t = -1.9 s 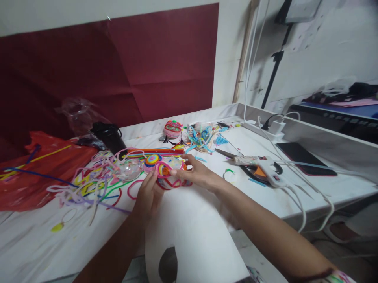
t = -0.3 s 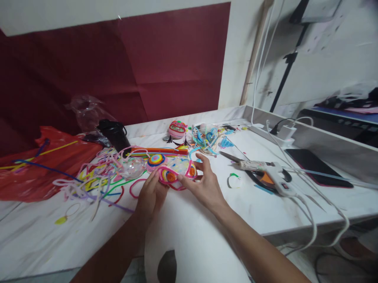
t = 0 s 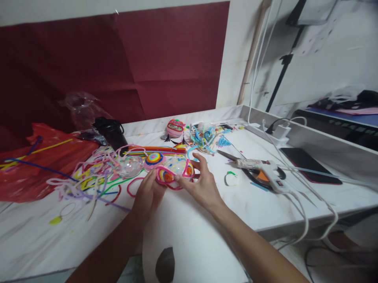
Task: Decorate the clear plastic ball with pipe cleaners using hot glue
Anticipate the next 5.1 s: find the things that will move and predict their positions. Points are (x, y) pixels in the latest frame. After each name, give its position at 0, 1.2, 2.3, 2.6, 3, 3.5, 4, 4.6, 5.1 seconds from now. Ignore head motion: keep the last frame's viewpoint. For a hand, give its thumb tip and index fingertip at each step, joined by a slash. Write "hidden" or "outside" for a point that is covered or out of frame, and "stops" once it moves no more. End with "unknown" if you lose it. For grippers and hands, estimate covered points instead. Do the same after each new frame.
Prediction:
left hand: (158, 167)/(164, 161) (177, 179)/(168, 163) (174, 175)/(166, 161) (174, 176)/(166, 163) (174, 175)/(167, 162) (165, 170)/(170, 163) (166, 171)/(173, 165) (166, 172)/(172, 170) (164, 181)/(166, 177)
right hand: (177, 178)/(191, 155) (179, 176)/(188, 162) (182, 183)/(185, 163) (179, 178)/(185, 162) (179, 178)/(186, 162) (181, 178)/(189, 163) (180, 177)/(189, 164) (180, 182)/(189, 162) (182, 187)/(189, 157)

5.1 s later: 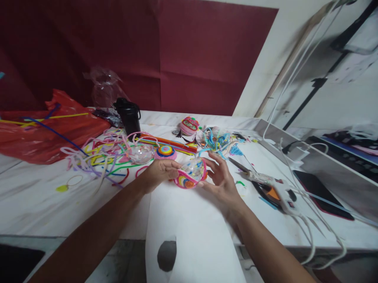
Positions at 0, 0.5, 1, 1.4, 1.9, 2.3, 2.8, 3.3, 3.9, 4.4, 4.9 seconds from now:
clear plastic half ball with pink pipe cleaner eyes: (191, 173) (192, 175) (197, 181) (193, 171) (192, 170) (191, 167) (194, 167) (196, 167) (195, 170) stops
left hand: (182, 174)/(181, 170) (181, 180)/(179, 176) (182, 187)/(181, 179) (182, 169)/(174, 161) (180, 164)/(176, 162) (178, 160)/(177, 154) (178, 161)/(182, 152) (190, 170)/(185, 150) (191, 173)/(186, 155) (194, 173)/(192, 157) (194, 176)/(190, 158)
right hand: (199, 183)/(209, 156) (198, 188)/(214, 156) (204, 195)/(226, 165) (198, 184)/(216, 148) (196, 176)/(212, 148) (195, 174)/(213, 148) (196, 172)/(216, 148) (197, 172)/(216, 147) (199, 175)/(210, 155) (206, 185)/(212, 162) (209, 188)/(213, 163)

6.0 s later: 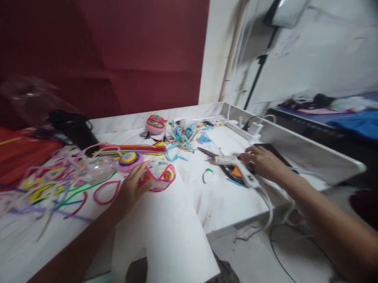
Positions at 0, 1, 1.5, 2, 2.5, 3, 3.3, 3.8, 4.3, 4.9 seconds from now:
white hot glue gun: (236, 164) (236, 165) (240, 153) (215, 162) (187, 172) (182, 172) (181, 173) (182, 171) (184, 172) (189, 175)
right hand: (246, 161)/(238, 158) (239, 171)/(242, 168) (243, 173)/(244, 165) unknown

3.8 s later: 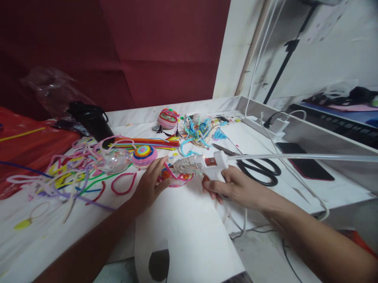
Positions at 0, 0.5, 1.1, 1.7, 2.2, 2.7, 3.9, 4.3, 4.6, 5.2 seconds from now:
white hot glue gun: (206, 167) (207, 167) (213, 171) (214, 173) (216, 174) (217, 175) (219, 178) (221, 179) (222, 179) (257, 158)
right hand: (205, 187)/(211, 197) (206, 187)/(216, 200) (212, 189)/(229, 203) (214, 195)/(217, 202) (214, 197)/(224, 207) (216, 197)/(228, 209) (217, 198)/(230, 211) (219, 202)/(228, 214) (221, 203)/(225, 210) (247, 168)/(257, 190)

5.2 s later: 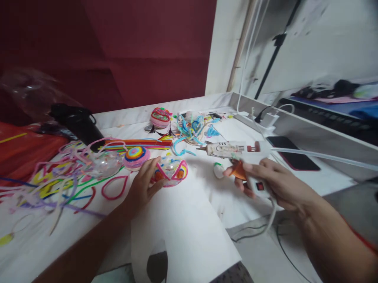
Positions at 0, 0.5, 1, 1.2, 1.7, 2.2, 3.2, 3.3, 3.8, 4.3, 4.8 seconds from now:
right hand: (236, 165)/(246, 187) (243, 156)/(246, 166) (249, 154)/(258, 163) (209, 163)/(209, 154) (161, 172)/(167, 153) (166, 172)/(167, 153) (166, 170)/(167, 153) (165, 170)/(167, 153) (163, 171)/(166, 152) (173, 180)/(167, 153) (174, 182)/(167, 153)

